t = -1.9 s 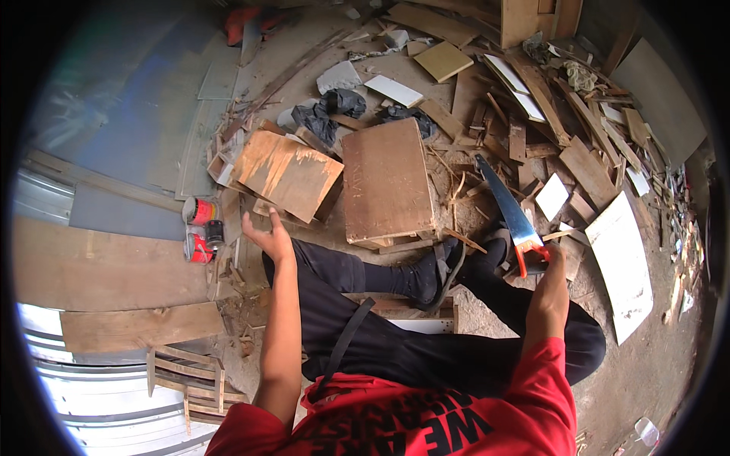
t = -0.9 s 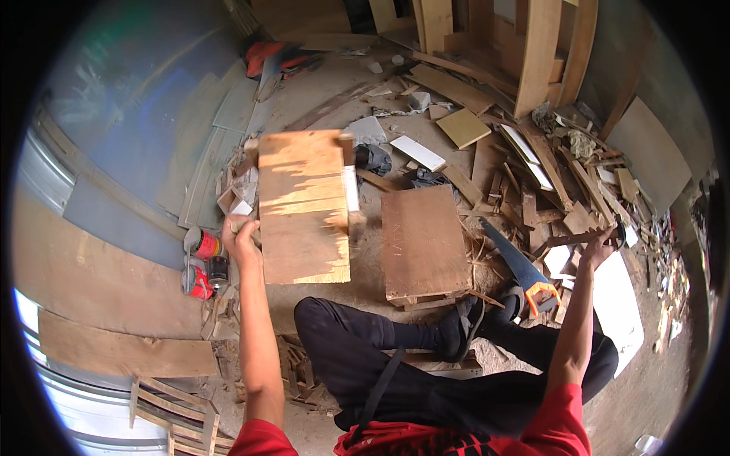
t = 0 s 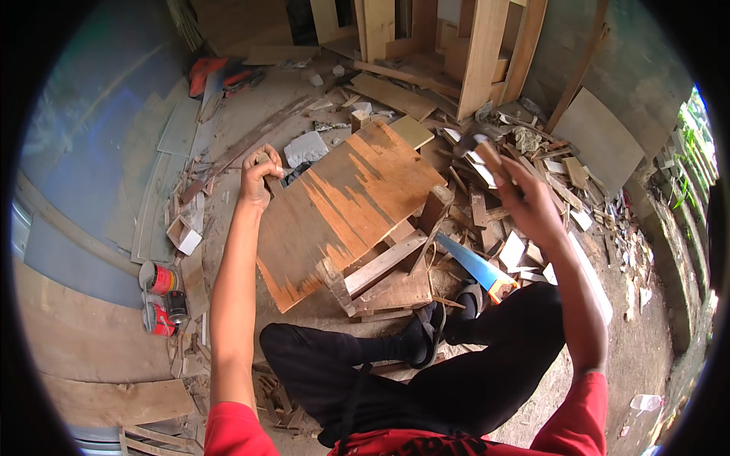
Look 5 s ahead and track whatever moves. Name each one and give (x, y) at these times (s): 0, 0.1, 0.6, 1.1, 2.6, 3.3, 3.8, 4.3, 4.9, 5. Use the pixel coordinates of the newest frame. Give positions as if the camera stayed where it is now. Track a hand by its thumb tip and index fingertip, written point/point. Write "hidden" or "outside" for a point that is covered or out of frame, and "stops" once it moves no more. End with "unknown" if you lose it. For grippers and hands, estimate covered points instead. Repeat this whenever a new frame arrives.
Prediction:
wooden stool frame with peeling plywood panel: (348, 214) (347, 210) (340, 216) (334, 224) (334, 226) (332, 224) (330, 226) (334, 224) (334, 230) (334, 230)
claw hammer with wooden handle: (490, 157) (474, 154) (423, 138) (412, 168) (391, 138) (393, 140) (383, 141) (393, 144) (420, 224) (413, 222)
left hand: (276, 169)/(273, 162) (279, 158)/(274, 158) (271, 156)/(271, 163) (274, 152)/(267, 168) (297, 193)/(268, 213) (296, 195)/(268, 213) (295, 196)/(266, 216) (297, 194)/(270, 212) stops
right hand: (500, 178)/(502, 165) (483, 174)/(485, 164) (436, 157)/(439, 150) (426, 178)/(428, 172) (395, 144)/(406, 146) (398, 150)/(407, 157) (391, 157)/(403, 161) (401, 149)/(410, 150) (436, 254)/(432, 245) (429, 258)/(427, 242)

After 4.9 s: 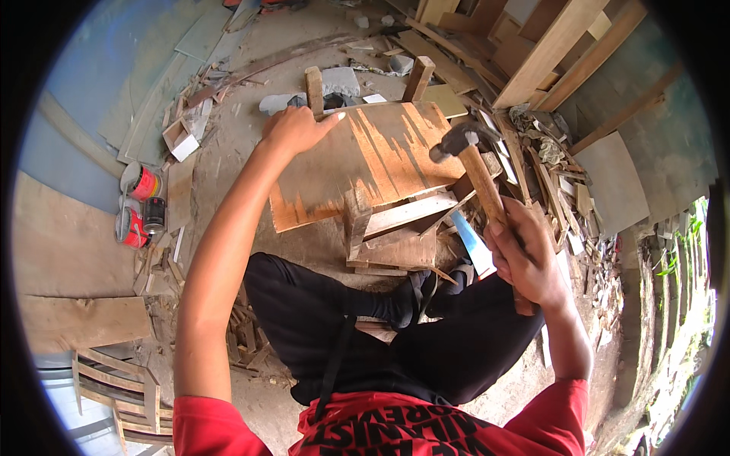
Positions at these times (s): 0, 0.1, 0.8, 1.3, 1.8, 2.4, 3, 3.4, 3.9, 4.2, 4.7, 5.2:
wooden stool frame with peeling plywood panel: (365, 169) (365, 169) (367, 166) (361, 171) (360, 170) (372, 184) (440, 154) (443, 153) (432, 123) (426, 146) (420, 156) (437, 157)
claw hammer with wooden handle: (485, 192) (476, 187) (392, 201) (347, 134) (341, 130) (431, 151) (534, 111) (533, 118) (524, 103) (527, 131) (482, 212) (505, 190)
left hand: (342, 120)/(303, 131) (343, 119)/(305, 131) (290, 142)/(278, 147) (289, 146)/(299, 151) (293, 147)/(301, 151) (297, 154)/(315, 153) (390, 101)/(384, 100) (372, 92)/(371, 109) (344, 99)/(346, 121) (345, 136)/(346, 143) (362, 151)/(357, 137) (401, 164)/(384, 145)
right hand: (494, 225)/(487, 216) (484, 228)/(479, 212) (423, 231)/(417, 206) (374, 158)/(369, 137) (363, 148)/(364, 138) (405, 212)/(432, 180) (527, 108)/(524, 129) (522, 109)/(518, 128) (506, 104)/(509, 118) (506, 139)/(515, 146) (493, 258)/(503, 210) (509, 237)/(518, 194)

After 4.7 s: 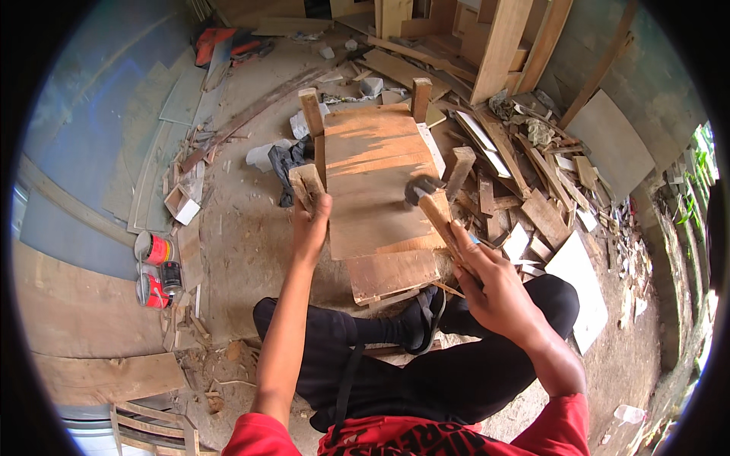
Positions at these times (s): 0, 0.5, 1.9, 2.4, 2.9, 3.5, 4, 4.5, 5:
wooden stool frame with peeling plywood panel: (381, 180) (396, 178) (383, 183) (383, 183) (380, 184) (380, 180) stops
claw hammer with wooden handle: (441, 225) (465, 194) (422, 325) (414, 328) (399, 304) (388, 297) (389, 332) (381, 293) (422, 315)
left hand: (319, 192)/(319, 177) (360, 194)/(342, 179) (309, 191)/(308, 168) (298, 160)/(314, 181) (294, 170)/(309, 189) (297, 165)/(313, 184) (301, 165)/(317, 184) (303, 162)/(318, 182) (296, 168)/(310, 187)
right hand: (466, 269)/(463, 217) (480, 243)/(480, 194) (403, 311)/(405, 324) (393, 301)/(400, 318) (384, 306)/(391, 311) (373, 293)/(383, 308) (365, 302)/(375, 310) (375, 298)/(380, 299) (404, 279)/(406, 294)

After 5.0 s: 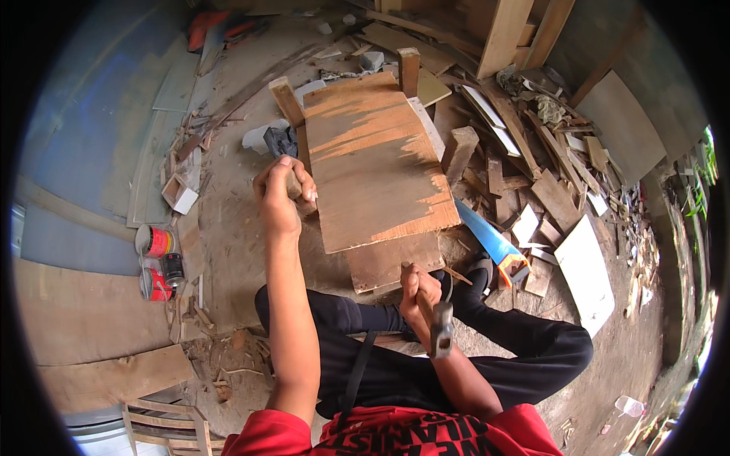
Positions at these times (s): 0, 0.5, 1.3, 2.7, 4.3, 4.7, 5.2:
wooden stool frame with peeling plywood panel: (376, 162) (380, 157) (374, 147) (365, 154) (366, 144) (360, 135) (360, 129)
claw hammer with wooden handle: (427, 310) (434, 274) (384, 293) (404, 317) (380, 297) (373, 285) (371, 269)
left hand: (283, 159)/(301, 179) (285, 156)/(303, 176) (297, 149)/(314, 169) (301, 138)/(320, 162) (294, 137)/(316, 159) (293, 132)/(316, 155) (294, 130)/(317, 151)
right hand: (407, 272)/(410, 287) (415, 265)/(409, 285) (366, 276)/(374, 290) (367, 281)/(374, 296) (355, 265)/(363, 269) (354, 253)/(363, 263) (357, 250)/(365, 261)

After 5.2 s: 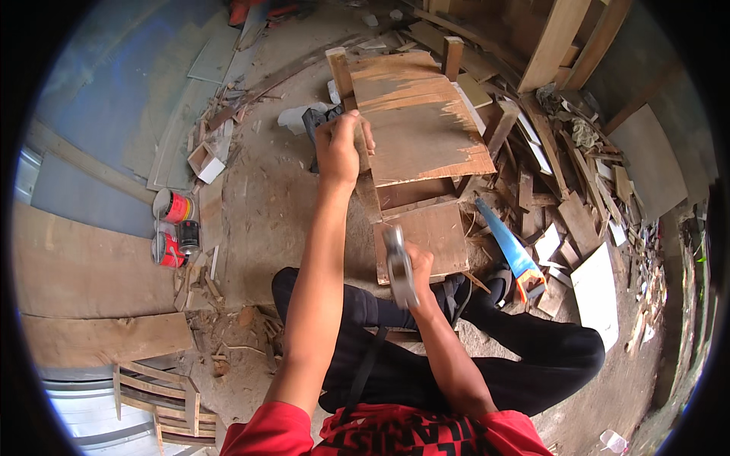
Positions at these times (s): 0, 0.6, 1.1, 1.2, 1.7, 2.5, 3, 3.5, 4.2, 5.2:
wooden stool frame with peeling plywood panel: (416, 123) (448, 139) (436, 154) (431, 156) (425, 167) (415, 179) (413, 177) (415, 179) (427, 176) (424, 172)
claw hammer with wooden handle: (401, 264) (499, 235) (498, 238) (483, 237) (488, 240) (520, 243) (544, 219) (542, 190) (557, 196) (569, 193)
left hand: (350, 112)/(370, 138) (440, 142)/(440, 169) (469, 198)/(444, 160) (357, 170)/(344, 147) (353, 170)/(343, 164) (479, 117)/(460, 115) (475, 128)/(461, 118) (477, 125)/(467, 123) (508, 106)/(488, 112) (513, 94)/(506, 117)
right hand: (391, 243)/(397, 255) (485, 229)/(472, 246) (459, 241)/(478, 224) (448, 238)/(468, 225) (458, 251)/(471, 235) (529, 247)/(507, 243) (554, 227)/(535, 223) (558, 199)/(540, 198) (557, 203)/(540, 203) (561, 200)/(543, 194)

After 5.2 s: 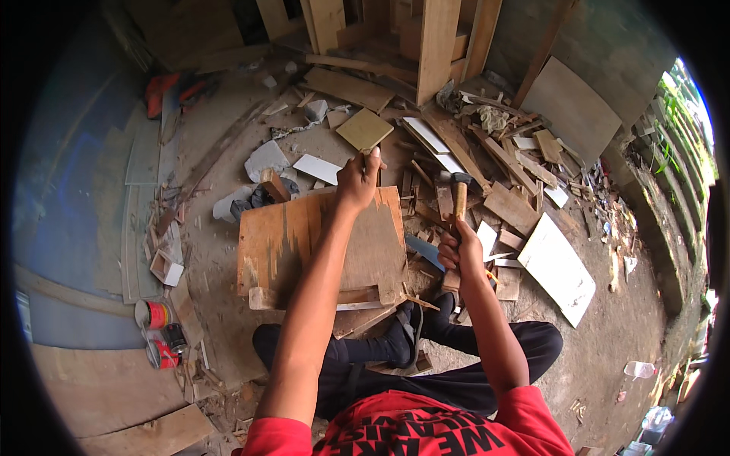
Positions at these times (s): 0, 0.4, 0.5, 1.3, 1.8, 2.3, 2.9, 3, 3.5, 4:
wooden stool frame with peeling plywood panel: (322, 251) (314, 252) (312, 252) (306, 248) (305, 251) (309, 246) (308, 249) stops
claw hammer with wooden handle: (459, 212) (421, 227) (427, 223) (416, 225) (411, 224) (440, 218) (411, 225) (411, 229) (406, 239) (418, 218)
left hand: (374, 150)/(380, 168) (362, 153)/(370, 167) (362, 154)/(370, 166) (356, 155)/(366, 165) (358, 156)/(364, 164) (359, 155)/(364, 166) (353, 152)/(360, 166) (350, 154)/(356, 166) stops
right hand: (451, 223)/(434, 223) (429, 233)/(415, 238) (433, 230)/(418, 234) (428, 228)/(414, 240) (425, 225)/(413, 238) (425, 227)/(417, 243) (410, 233)/(406, 247) (416, 233)/(410, 248) (417, 241)/(413, 259) (410, 228)/(407, 248)

